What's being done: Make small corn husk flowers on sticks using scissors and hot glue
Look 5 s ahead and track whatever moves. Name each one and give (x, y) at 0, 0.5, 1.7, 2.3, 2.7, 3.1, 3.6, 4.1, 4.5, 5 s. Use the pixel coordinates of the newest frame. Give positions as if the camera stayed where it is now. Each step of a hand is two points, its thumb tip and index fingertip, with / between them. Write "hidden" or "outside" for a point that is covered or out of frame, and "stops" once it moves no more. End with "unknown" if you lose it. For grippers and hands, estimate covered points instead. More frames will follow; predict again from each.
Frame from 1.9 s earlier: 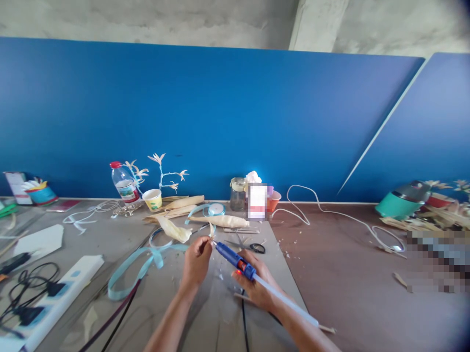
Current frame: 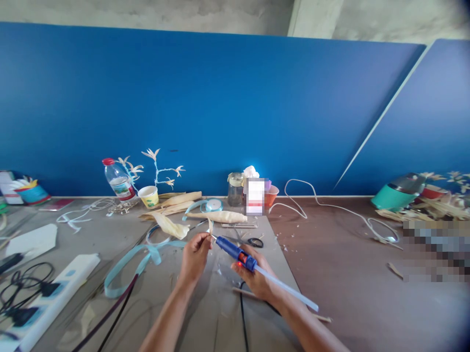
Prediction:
blue hot glue gun: (237, 254) (237, 254) (239, 253) (241, 253) (250, 240) (253, 233) (250, 236) (252, 238) (253, 242) (255, 242)
right hand: (234, 264)/(240, 264) (235, 263)/(242, 265) (236, 263)/(244, 265) (238, 262)/(239, 256) (247, 248)/(248, 230) (265, 248)/(256, 229) (268, 249)/(254, 231) (269, 249)/(255, 234) (270, 252)/(257, 238) (270, 254)/(259, 238)

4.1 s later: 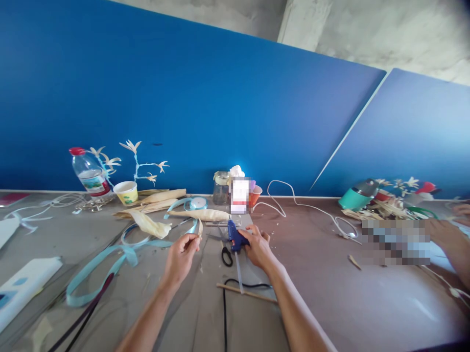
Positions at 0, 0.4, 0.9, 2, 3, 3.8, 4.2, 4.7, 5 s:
blue hot glue gun: (235, 237) (236, 241) (237, 241) (242, 246) stops
small corn husk flower on a stick: (200, 230) (200, 230) (201, 231) (205, 234) (213, 234) (212, 235) stops
left hand: (199, 239)/(200, 243) (200, 240)/(201, 244) (200, 240)/(201, 245) (203, 243)/(205, 249) (209, 247)/(211, 248) (208, 248)/(211, 250) stops
right hand: (250, 247)/(238, 233) (252, 250)/(240, 236) (251, 252)/(241, 237) (210, 241)/(207, 238) (211, 239)/(211, 242) stops

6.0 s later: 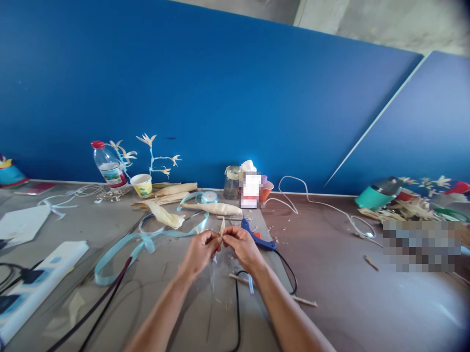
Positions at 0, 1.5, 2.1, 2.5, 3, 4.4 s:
right hand: (224, 238)/(222, 236) (234, 226)/(229, 226) (226, 229)/(227, 237) (226, 230)/(226, 236) (227, 233)/(226, 239) (224, 235)/(226, 236)

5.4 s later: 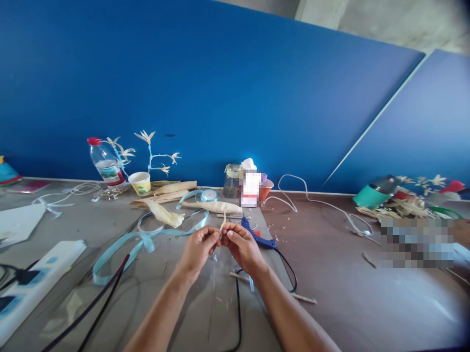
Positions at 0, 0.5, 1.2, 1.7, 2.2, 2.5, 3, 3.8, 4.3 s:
small corn husk flower on a stick: (223, 224) (226, 225) (216, 222) (216, 220) (213, 220) (211, 218) (223, 223) (228, 228) (228, 227)
left hand: (222, 233)/(221, 239) (226, 235)/(223, 245) (217, 230)/(219, 235) (219, 230)/(219, 235) (216, 229)/(216, 232) (214, 228)/(214, 231) (219, 235)/(221, 239) (222, 239)/(226, 240) (222, 238)/(226, 240)
right hand: (228, 233)/(225, 228) (225, 233)/(224, 235) (236, 228)/(234, 231) (238, 223)/(237, 234) (230, 233)/(227, 231) (230, 229)/(225, 230) (232, 230)/(227, 225) (231, 227)/(230, 235) (244, 222)/(237, 236)

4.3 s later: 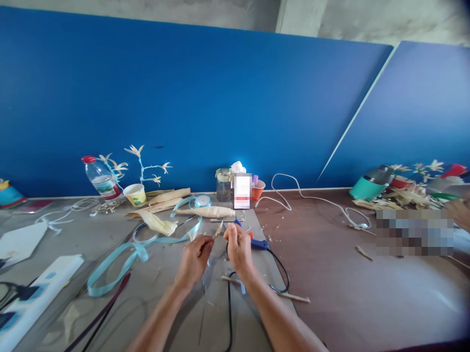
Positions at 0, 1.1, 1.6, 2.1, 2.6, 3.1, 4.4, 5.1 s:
right hand: (230, 225)/(226, 240) (218, 236)/(211, 233) (219, 234)/(216, 239) (216, 235)/(216, 241) (215, 236)/(216, 245) (217, 236)/(217, 246) (237, 223)/(225, 240) (219, 230)/(214, 234)

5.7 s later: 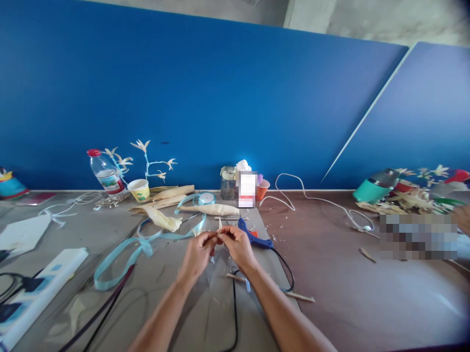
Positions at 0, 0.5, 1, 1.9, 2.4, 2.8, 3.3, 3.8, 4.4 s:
small corn husk flower on a stick: (220, 226) (198, 219) (181, 217) (188, 218) (183, 218) (183, 217) (193, 226) (205, 225) (213, 238)
left hand: (218, 237)/(221, 240) (202, 227)/(203, 230) (187, 222)/(187, 223) (189, 225)/(191, 231) (185, 226)/(187, 230) (183, 226)/(185, 228) (192, 227)/(195, 226) (209, 236)/(209, 241) (210, 239)/(213, 240)
right hand: (221, 235)/(218, 233) (228, 232)/(223, 232) (221, 237)/(220, 240) (228, 236)/(230, 245) (226, 234)/(226, 243) (224, 242)/(217, 244) (216, 245)/(214, 250) (225, 245)/(219, 244) (220, 236)/(222, 226)

